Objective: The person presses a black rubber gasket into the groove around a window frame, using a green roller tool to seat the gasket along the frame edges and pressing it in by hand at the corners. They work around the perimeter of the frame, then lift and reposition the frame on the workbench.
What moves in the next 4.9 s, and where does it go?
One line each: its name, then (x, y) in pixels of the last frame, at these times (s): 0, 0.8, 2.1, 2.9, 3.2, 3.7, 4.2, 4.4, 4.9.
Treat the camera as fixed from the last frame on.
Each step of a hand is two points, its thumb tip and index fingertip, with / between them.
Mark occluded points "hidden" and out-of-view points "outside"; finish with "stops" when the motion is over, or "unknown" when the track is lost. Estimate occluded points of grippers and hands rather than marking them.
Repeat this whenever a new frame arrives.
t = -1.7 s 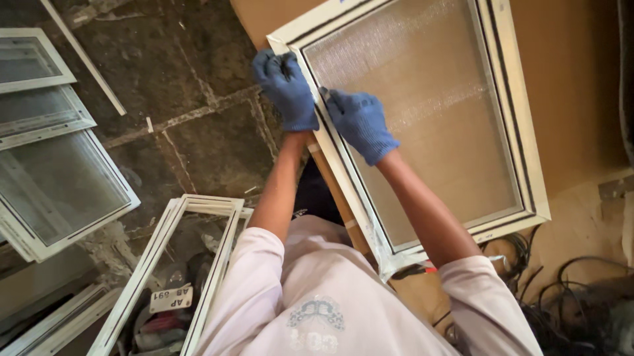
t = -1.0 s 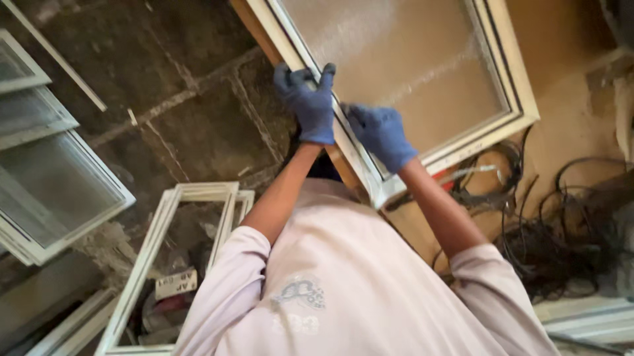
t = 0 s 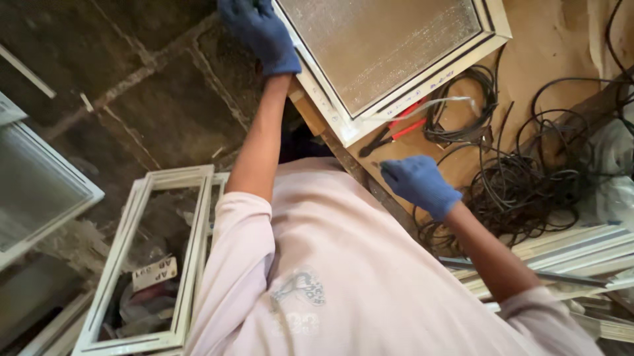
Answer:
white window frame with fitted mesh: (381, 30) (367, 23) (380, 58) stops
utility knife: (378, 165) (317, 47) (379, 129) (360, 150) (346, 119) (344, 121) (348, 122) stops
wide mesh offcut strip: (327, 104) (309, 91) (232, 122) (286, 95) stops
thin mesh offcut strip: (426, 106) (426, 106) (426, 106) (344, 133) (288, 167) (292, 163) (289, 151) (285, 152) (290, 150)
left hand: outside (249, 14)/(251, 20) (209, 120)/(220, 116) (340, 133)/(336, 127) (340, 148)/(341, 133) (349, 142)/(344, 131) (346, 142)/(344, 136) (348, 140)/(345, 132) (353, 143)/(350, 137)
right hand: (382, 167)/(387, 167) (325, 56)/(324, 50) (383, 135)/(385, 134) (367, 154)/(363, 148) (362, 125)/(353, 115) (366, 147)/(350, 120) (373, 127)/(357, 119) (375, 126)/(360, 116) (368, 127)/(355, 119)

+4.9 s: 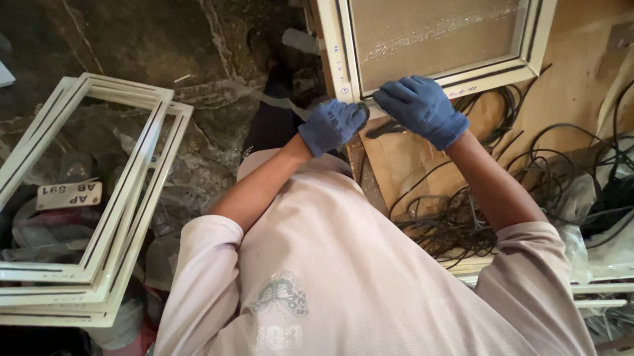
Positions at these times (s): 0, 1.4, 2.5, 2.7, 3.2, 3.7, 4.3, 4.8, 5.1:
utility knife: (371, 97) (373, 102) (396, 105) (382, 107) (394, 104) (485, 115) (489, 126) stops
thin mesh offcut strip: (287, 105) (289, 106) (288, 112) (285, 111) (296, 109) (326, 142) (276, 143) (244, 144) (226, 145)
left hand: (360, 121)/(361, 114) (360, 128)/(364, 118) (361, 130)/(362, 120) (360, 127)/(360, 119) (348, 144)/(355, 137) (281, 117)/(279, 118) (185, 115)/(179, 122) (211, 150)/(201, 147) (202, 135)/(192, 131)
right hand: (387, 109)/(378, 97) (393, 115)/(379, 100) (397, 109)/(399, 101) (389, 119)/(387, 107) (398, 118)/(393, 104) (480, 125)/(493, 116) (357, 131)/(363, 111) (395, 115)/(401, 111) (367, 104)/(371, 97)

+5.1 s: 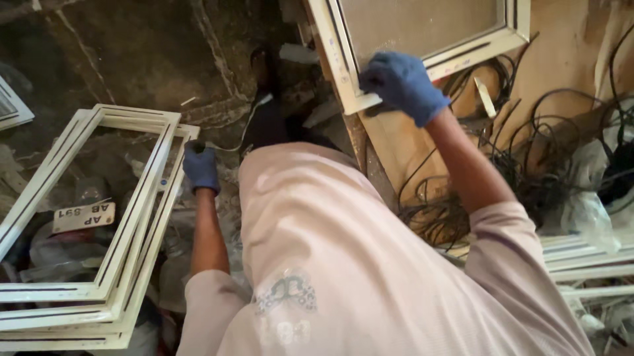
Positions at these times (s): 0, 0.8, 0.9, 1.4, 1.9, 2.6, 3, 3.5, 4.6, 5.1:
red-handled cutting pliers: (380, 109) (393, 130) (407, 112) (374, 104) (373, 117) (382, 141) (380, 124) (381, 125) (400, 146) (401, 137)
thin mesh offcut strip: (233, 148) (258, 99) (283, 102) (204, 118) (214, 109) (228, 103) (230, 97) (235, 101) (241, 106) (240, 84)
left hand: (209, 142)/(199, 138) (236, 101)/(234, 86) (259, 95)/(261, 81) (336, 109)/(323, 99) (374, 112)/(348, 127) (369, 110)/(349, 131) (368, 114)/(348, 132) (379, 116)/(358, 134) (374, 113)/(360, 130) (352, 117)/(354, 114)
right hand: (364, 89)/(367, 81) (397, 130)/(392, 118) (395, 122)/(391, 111) (376, 111)/(373, 115) (372, 129)/(376, 126) (377, 117)/(369, 130) (371, 129)/(380, 129) (378, 132)/(383, 133) (391, 134)/(391, 131) (385, 121)/(390, 120)

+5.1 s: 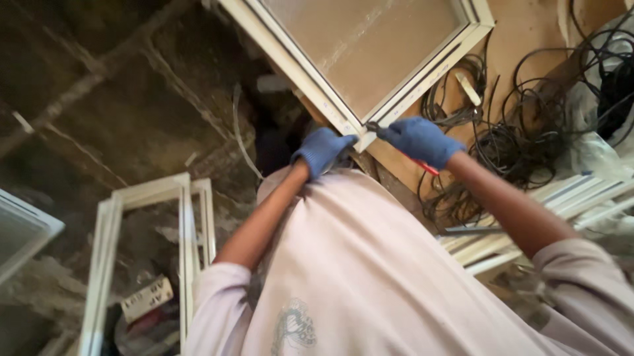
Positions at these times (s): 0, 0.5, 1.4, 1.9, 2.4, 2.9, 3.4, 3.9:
white window frame with fitted mesh: (362, 30) (362, 30) outside (381, 5) (369, 4) (178, 33) outside outside
red-handled cutting pliers: (401, 145) (416, 154) (450, 156) (450, 156) (450, 156) hidden hidden hidden
thin mesh offcut strip: (243, 148) (279, 160) hidden hidden hidden hidden hidden hidden
left hand: (350, 140)/(351, 135) (263, 126)/(271, 124) (298, 87)/(292, 91) (299, 48)/(280, 54) (281, 33)/(293, 31) (156, 118)/(176, 124) outside outside
right hand: (383, 137)/(385, 133) (407, 147)/(413, 146) (500, 199)/(505, 199) (396, 119)/(391, 121) (424, 104)/(419, 132) (361, 59)/(350, 51) outside outside

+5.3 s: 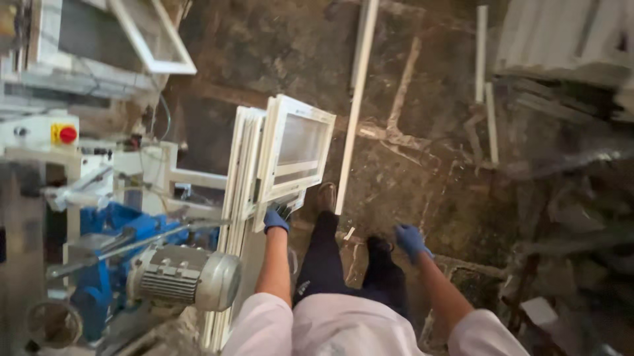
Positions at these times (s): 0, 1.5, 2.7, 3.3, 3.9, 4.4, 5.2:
left hand: (274, 189)/(281, 189) outside outside outside outside outside outside
right hand: (388, 216)/(389, 222) outside outside outside outside outside outside

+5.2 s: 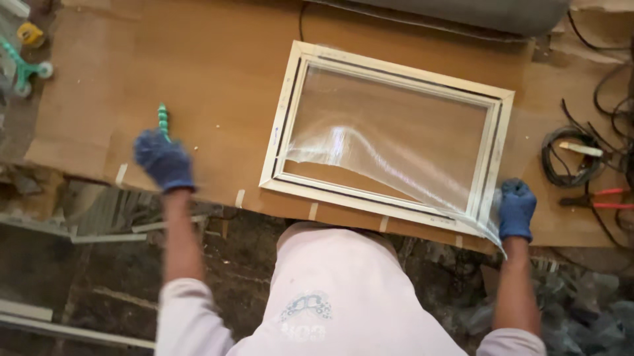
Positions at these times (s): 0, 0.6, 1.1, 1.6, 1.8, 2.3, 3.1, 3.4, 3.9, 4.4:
white window frame without mesh: (389, 138) (379, 137) (369, 136) stops
translucent mesh sheet: (396, 138) (392, 146) (398, 138) (375, 140) (371, 144) (368, 147) (361, 133) (364, 133) (364, 138) (363, 153)
left hand: (176, 133)/(159, 122) (285, 164)/(254, 144) (285, 153)/(284, 162) (249, 167)/(244, 173) (251, 172)/(241, 179) (246, 177)/(238, 182) (237, 172)/(232, 173) (241, 170)/(235, 173) (242, 170)/(235, 173) (240, 176)/(234, 179)
right hand: (505, 165)/(503, 176) (486, 183)/(512, 173) (528, 170)/(536, 162) (486, 147)/(511, 138) (487, 143)/(519, 130) (468, 151)/(483, 140) (448, 141)/(474, 119) (459, 149)/(476, 126) (472, 154)/(485, 133) (452, 194)/(468, 174)

